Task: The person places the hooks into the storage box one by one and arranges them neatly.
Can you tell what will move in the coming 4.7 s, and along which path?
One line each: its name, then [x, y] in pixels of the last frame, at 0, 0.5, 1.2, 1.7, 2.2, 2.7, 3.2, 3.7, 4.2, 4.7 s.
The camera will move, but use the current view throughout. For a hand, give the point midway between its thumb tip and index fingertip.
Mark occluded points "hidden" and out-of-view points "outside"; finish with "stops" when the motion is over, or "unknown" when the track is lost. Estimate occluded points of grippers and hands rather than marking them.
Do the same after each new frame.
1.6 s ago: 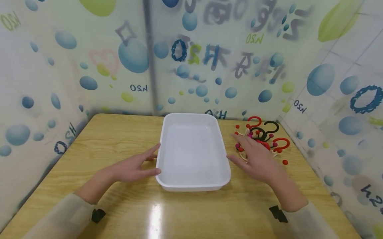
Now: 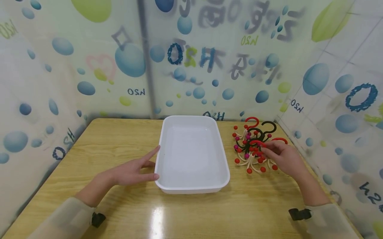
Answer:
cream multi-prong hanger with red hook: [253, 157] [253, 155] [245, 150] [223, 135] [195, 130] [183, 128] [179, 133] stops
right hand: [259, 149] [260, 147] [254, 139] [230, 123] [199, 116] [187, 114] [183, 118] [182, 119] [184, 119] [198, 116]

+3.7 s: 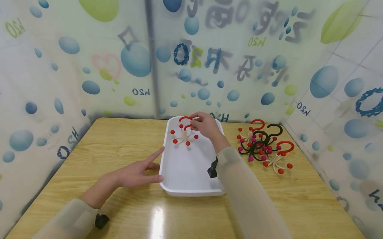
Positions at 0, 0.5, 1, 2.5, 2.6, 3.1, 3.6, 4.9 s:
cream multi-prong hanger with red hook: [277, 157] [277, 157] [277, 157] [277, 157] [277, 157] [279, 157] [281, 156] [255, 154]
right hand: [187, 120] [189, 120] [203, 117] [288, 139] [288, 140] [287, 144] [290, 143] [263, 137]

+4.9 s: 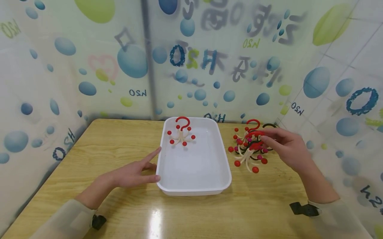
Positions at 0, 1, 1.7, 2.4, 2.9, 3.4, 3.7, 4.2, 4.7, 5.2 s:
cream multi-prong hanger with red hook: [249, 152] [206, 130] [204, 134] stops
right hand: [258, 136] [210, 115] [206, 120] [208, 120] [217, 120] [229, 128] [244, 130] [261, 133] stops

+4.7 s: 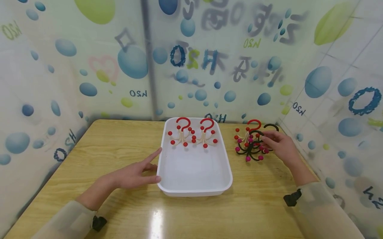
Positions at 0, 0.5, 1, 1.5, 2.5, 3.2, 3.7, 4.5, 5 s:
black multi-prong hanger with pink tips: [251, 147] [252, 145] [242, 144] [217, 142] [183, 148] stops
right hand: [259, 135] [260, 133] [252, 131] [224, 128] [186, 135] [185, 136] [201, 132] [249, 137] [275, 130]

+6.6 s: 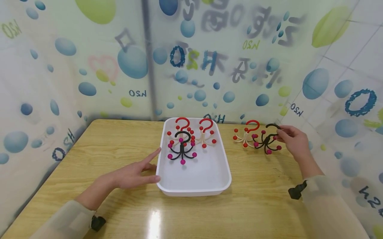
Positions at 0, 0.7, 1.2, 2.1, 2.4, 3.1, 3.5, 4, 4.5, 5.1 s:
black multi-prong hanger with pink tips: [267, 139] [263, 145] [242, 145] [211, 145] [206, 147] [204, 151] stops
right hand: [275, 129] [272, 133] [253, 131] [217, 131] [211, 133] [209, 139] [210, 139] [219, 139] [235, 142] [252, 138]

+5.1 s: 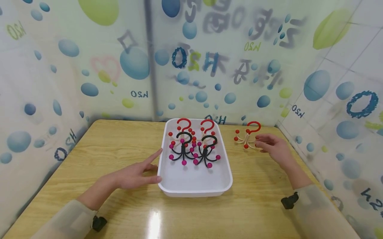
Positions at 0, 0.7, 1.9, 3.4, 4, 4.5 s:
cream multi-prong hanger with red hook: [248, 136] [247, 135] [248, 143] [191, 166] [194, 170] [195, 170]
right hand: [253, 139] [256, 124] [257, 133] [198, 152] [199, 156] [202, 154]

